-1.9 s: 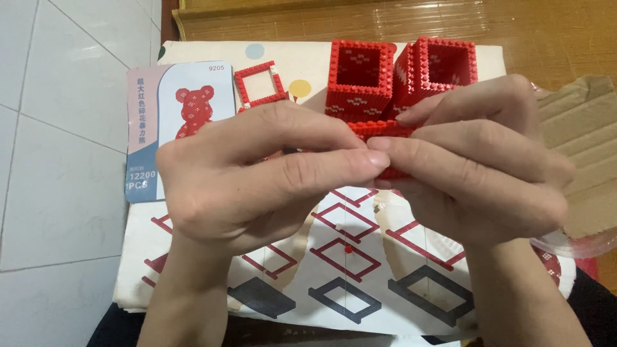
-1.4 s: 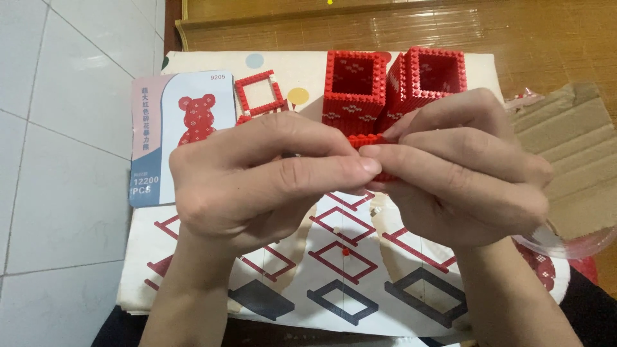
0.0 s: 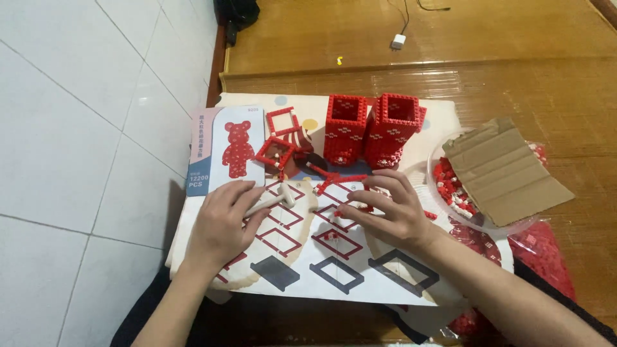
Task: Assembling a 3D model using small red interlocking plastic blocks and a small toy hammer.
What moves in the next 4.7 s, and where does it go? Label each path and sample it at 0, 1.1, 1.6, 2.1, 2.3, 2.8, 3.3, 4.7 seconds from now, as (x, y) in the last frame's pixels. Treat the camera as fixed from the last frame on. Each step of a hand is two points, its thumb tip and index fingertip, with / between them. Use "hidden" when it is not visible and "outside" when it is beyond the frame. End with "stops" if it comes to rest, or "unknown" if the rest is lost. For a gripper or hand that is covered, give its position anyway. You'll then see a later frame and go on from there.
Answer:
small white toy hammer: (273, 200) (327, 196) (326, 162) (383, 116) (380, 115) (386, 108) (318, 197) (299, 195)
red block bear leg: (344, 128) (344, 128) (344, 128) (337, 144) (335, 145) (343, 143) (339, 128) (339, 128)
red block bear leg: (391, 130) (391, 130) (391, 130) (378, 133) (373, 134) (382, 129) stops
clear plastic bowl of blocks: (472, 188) (472, 188) (472, 188) (465, 180) (451, 167) (449, 155) (444, 158) (444, 158)
brown cardboard piece: (501, 173) (501, 173) (501, 173) (477, 165) (463, 155) (464, 138) (461, 127) (461, 127)
left hand: (269, 209)/(263, 188) (312, 199)/(317, 190) (313, 171)/(314, 166) (341, 139)/(369, 114) (337, 137)/(359, 114) (355, 138)/(378, 95) (307, 207)/(308, 196) (339, 220)/(343, 213)
right hand: (344, 208)/(341, 208) (341, 220)/(345, 199) outside (525, 162)/(529, 139) (508, 154)/(507, 134) (520, 122)/(520, 107) (349, 219)/(341, 207) (374, 222)/(368, 202)

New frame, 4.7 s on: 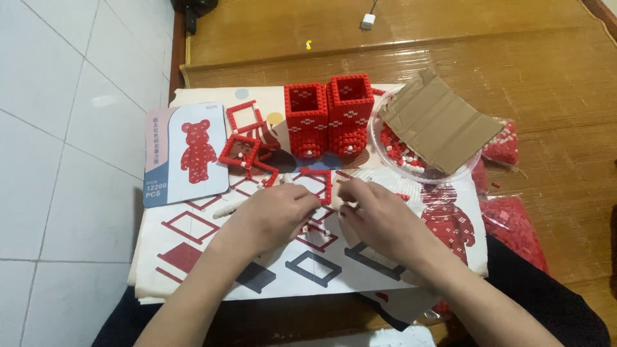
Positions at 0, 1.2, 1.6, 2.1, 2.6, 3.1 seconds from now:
partial red block frame: (316, 187) (314, 184) (320, 174) (319, 175) (296, 131) (303, 95)
left hand: (311, 211)/(315, 204) (305, 173)/(312, 166) (312, 164)/(319, 154) (309, 162)/(316, 155) (280, 119)/(282, 109) (293, 85)/(296, 71)
right hand: (347, 211)/(339, 191) (396, 153)/(399, 148) (415, 146)/(412, 135) (388, 133)/(387, 128) (392, 152)/(390, 133) (410, 146)/(402, 128)

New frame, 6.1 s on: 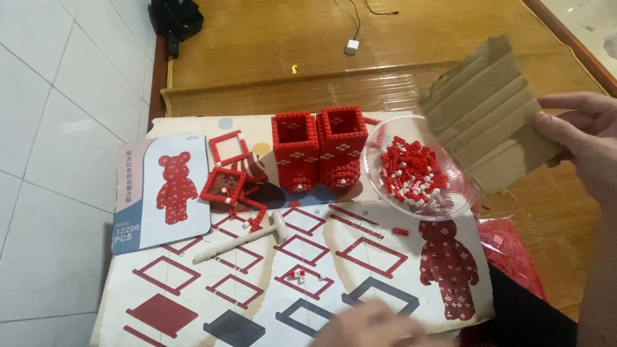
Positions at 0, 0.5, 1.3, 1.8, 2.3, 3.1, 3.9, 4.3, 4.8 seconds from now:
clear plastic bowl of blocks: (417, 167) (421, 169) (425, 163) (423, 163) (427, 179) (416, 172) stops
brown cardboard piece: (487, 116) (500, 113) (517, 110) (526, 112) (474, 143) (430, 138) stops
left hand: (421, 337)/(415, 335) (425, 134)/(428, 144) (403, 149)/(422, 152) (416, 163)/(416, 167) (420, 151)/(420, 151) (412, 152)/(419, 157) (412, 146)/(408, 158) (256, 109)/(254, 100) (263, 138)/(263, 113)

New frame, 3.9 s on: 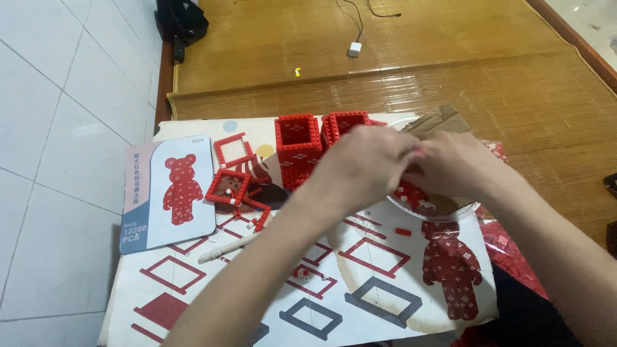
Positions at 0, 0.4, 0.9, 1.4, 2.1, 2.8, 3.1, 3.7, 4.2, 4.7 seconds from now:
left hand: (414, 149)/(411, 161) (262, 114)/(260, 105) (269, 142)/(269, 118) (274, 139)/(274, 126) (261, 153)/(285, 139) (290, 147)/(289, 146) (294, 147)/(290, 145) (292, 151)/(295, 145) (303, 152)/(303, 154) (303, 157)/(303, 151)
right hand: (401, 171)/(415, 170) (410, 174)/(402, 163) (416, 177)/(401, 154) (398, 162)/(398, 153) (312, 152)/(304, 143) (263, 211)/(251, 190) (303, 119)/(292, 102) (305, 114)/(310, 110) (303, 115)/(299, 117) (279, 129)/(301, 125)

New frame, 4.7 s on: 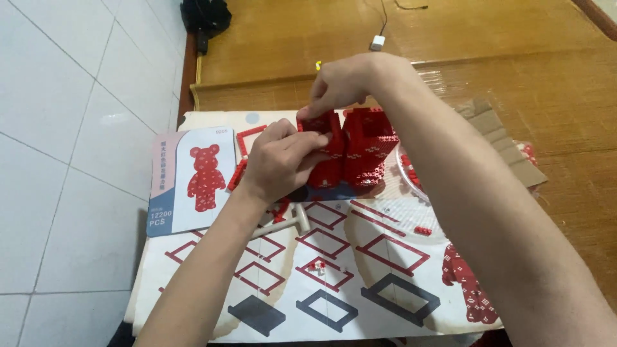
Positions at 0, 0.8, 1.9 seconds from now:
left hand: (325, 150)/(325, 143) (324, 149)/(326, 141) (313, 153)/(326, 120)
right hand: (301, 120)/(323, 117) (300, 119)/(324, 112) (364, 119)/(377, 68)

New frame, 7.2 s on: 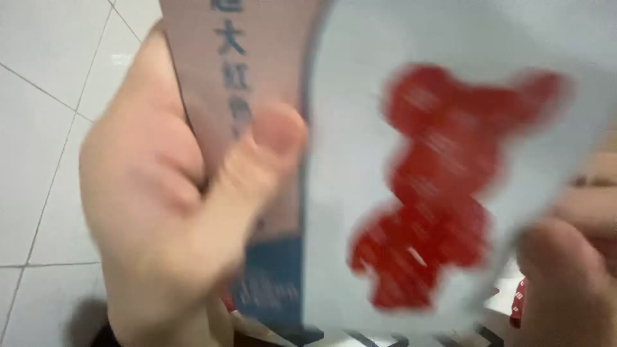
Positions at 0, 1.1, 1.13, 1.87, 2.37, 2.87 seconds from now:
red block bear leg: hidden (488, 172) (489, 174) (479, 165) (511, 138) (512, 163)
booklet with red bear picture: (376, 164) (343, 100) (343, 101) (253, 82) (246, 99) (251, 85)
left hand: (199, 152)/(206, 112) (279, 44)/(291, 24) (279, 44)/(293, 25) (213, 48)/(191, 37) (215, 70)/(184, 62) (293, 184)/(290, 167)

